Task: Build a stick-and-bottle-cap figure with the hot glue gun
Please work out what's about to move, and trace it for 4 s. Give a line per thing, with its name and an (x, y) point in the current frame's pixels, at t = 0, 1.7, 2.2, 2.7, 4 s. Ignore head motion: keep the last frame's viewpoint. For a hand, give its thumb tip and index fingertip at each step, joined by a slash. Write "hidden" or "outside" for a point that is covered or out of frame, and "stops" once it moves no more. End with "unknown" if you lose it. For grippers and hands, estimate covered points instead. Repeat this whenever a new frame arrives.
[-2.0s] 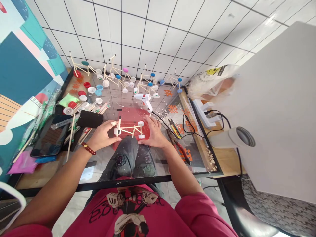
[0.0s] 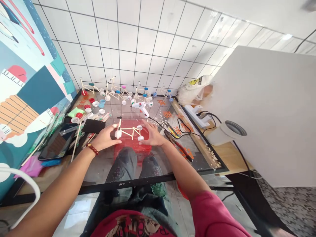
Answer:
left hand: (121, 140)/(120, 125) (123, 141)/(122, 130) (123, 141)/(121, 129) (124, 139)/(121, 123) (75, 112)/(72, 110)

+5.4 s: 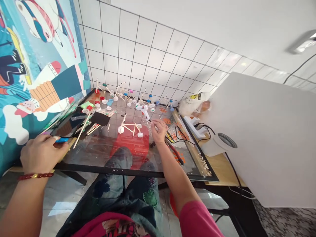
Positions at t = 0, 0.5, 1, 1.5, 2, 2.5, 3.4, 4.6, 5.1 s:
small clear bag of blue clay: (62, 140) (60, 136) (94, 134) (138, 153) (142, 154) (139, 154) (140, 157) (136, 162) (134, 159)
left hand: (66, 140)/(63, 140) (57, 136)/(51, 140) (84, 132)/(80, 133) (129, 151)/(129, 159) (137, 163)/(139, 159) (135, 165)/(138, 164) (131, 166)/(134, 165) (133, 159)/(134, 151) (134, 161)/(132, 154)
right hand: (152, 122)/(150, 124) (152, 122)/(150, 124) (144, 122)/(142, 122) (142, 159)/(140, 161) (140, 163)/(137, 161) (136, 162)/(139, 168) (139, 167)/(140, 173) (144, 162)/(148, 161) (143, 161)/(142, 160)

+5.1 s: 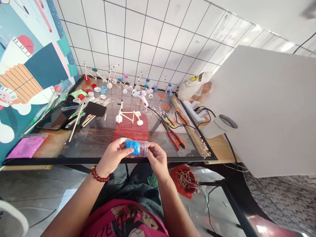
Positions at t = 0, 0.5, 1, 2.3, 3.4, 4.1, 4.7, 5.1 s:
small clear bag of blue clay: (136, 148) (138, 146) (141, 146) (141, 153) (141, 157) (139, 159) (139, 159) (136, 159)
left hand: (136, 150)/(133, 144) (140, 153)/(133, 147) (140, 150)/(139, 149) (140, 155)/(142, 150) (139, 155)/(141, 152) (137, 151)/(137, 157) (139, 152)/(137, 160) (142, 152)/(140, 155)
right hand: (146, 149)/(144, 148) (141, 151)/(142, 150) (140, 151)/(139, 150) (141, 152)/(140, 156) (144, 153)/(142, 155) (138, 159)/(139, 155) (138, 160)/(137, 154) (147, 148)/(148, 145)

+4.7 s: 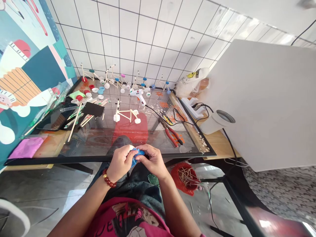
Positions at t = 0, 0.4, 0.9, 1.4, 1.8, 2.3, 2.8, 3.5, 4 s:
small clear bag of blue clay: (136, 156) (134, 156) (132, 152) (131, 150) (128, 147) (135, 157) (135, 140) (132, 138) (133, 141)
small piece of blue clay: hidden (143, 146) (149, 133) (144, 139) (153, 137) stops
left hand: (136, 149)/(134, 157) (139, 149)/(138, 152) (133, 145)/(135, 146) (131, 144)/(132, 147) (126, 141)/(128, 141) (137, 151)/(131, 146) (136, 145)/(131, 144) (133, 143)/(131, 140) (127, 142)/(124, 145)
right hand: (135, 157)/(135, 151) (144, 145)/(145, 142) (150, 135)/(151, 131) (147, 139)/(144, 136) (161, 138)/(154, 134) (143, 148)/(138, 151) (139, 147)/(137, 148) (136, 144)/(135, 146) (130, 152)/(127, 155)

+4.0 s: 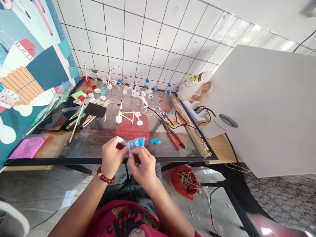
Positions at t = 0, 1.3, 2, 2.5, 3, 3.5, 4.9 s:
small clear bag of blue clay: (135, 144) (132, 141) (135, 142) (139, 141) (141, 140) (148, 138) (145, 141)
left hand: (130, 144)/(127, 148) (133, 149)/(129, 140) (137, 150)/(127, 151) (130, 143)/(126, 145) (133, 147)/(138, 142) (126, 144)/(129, 141) (136, 146)/(141, 133)
right hand: (133, 154)/(130, 157) (135, 146)/(134, 148) (140, 146)/(142, 140) (143, 139)/(142, 144) (141, 141)/(139, 141) (147, 139)/(146, 140) (141, 144)/(141, 140)

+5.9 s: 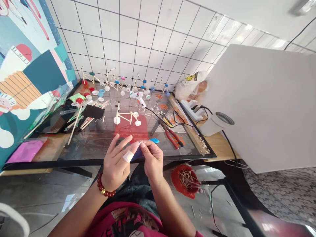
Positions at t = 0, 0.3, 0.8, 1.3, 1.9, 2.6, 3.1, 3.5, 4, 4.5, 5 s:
small clear bag of blue clay: (138, 152) (138, 153) (139, 152) (139, 152) (132, 151) (132, 154) (77, 134) (82, 131) stops
small piece of blue clay: (155, 140) (155, 140) (155, 140) (155, 140) (155, 140) (155, 140) (155, 140) (153, 140) (137, 150) hidden hidden
left hand: (129, 154)/(140, 145) (127, 155)/(136, 145) (133, 149)/(138, 139) (132, 150)/(135, 136) (128, 139)/(128, 143) (132, 146)/(131, 151) (67, 121)/(68, 121) (112, 139)/(113, 133) (144, 152)/(147, 148) (132, 139)/(150, 138) (121, 135)/(144, 129)
right hand: (141, 143)/(139, 145) (143, 142)/(141, 144) (142, 144)/(139, 146) (143, 144)/(141, 146) (137, 141)/(137, 146) (138, 142)/(137, 148) (153, 146)/(150, 145) (155, 141)/(155, 140) (149, 153)/(153, 134) (114, 165)/(133, 127) (108, 200)/(122, 152)

